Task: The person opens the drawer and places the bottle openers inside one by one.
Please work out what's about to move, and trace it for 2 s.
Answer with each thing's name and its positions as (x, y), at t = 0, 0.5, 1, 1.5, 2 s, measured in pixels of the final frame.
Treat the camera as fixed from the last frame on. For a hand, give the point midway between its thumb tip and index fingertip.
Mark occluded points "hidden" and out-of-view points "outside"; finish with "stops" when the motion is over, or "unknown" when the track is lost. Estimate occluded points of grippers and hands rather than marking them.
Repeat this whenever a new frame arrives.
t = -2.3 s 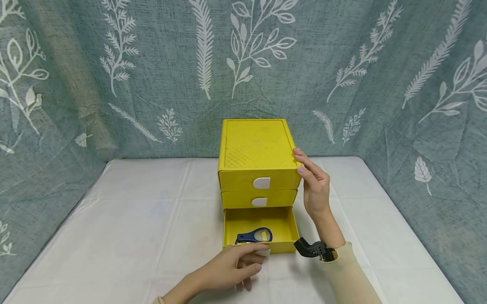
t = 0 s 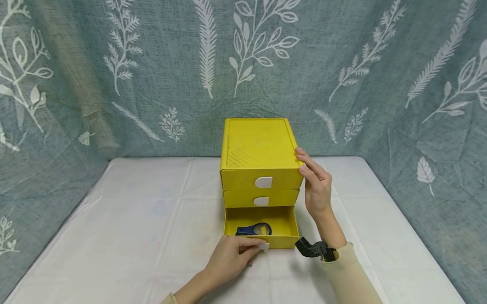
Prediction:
yellow plastic drawer with white pull tab: (262, 238) (261, 235) (261, 227) (261, 218) hidden
left hand: (253, 244) (252, 239) (252, 230) (251, 221) unknown

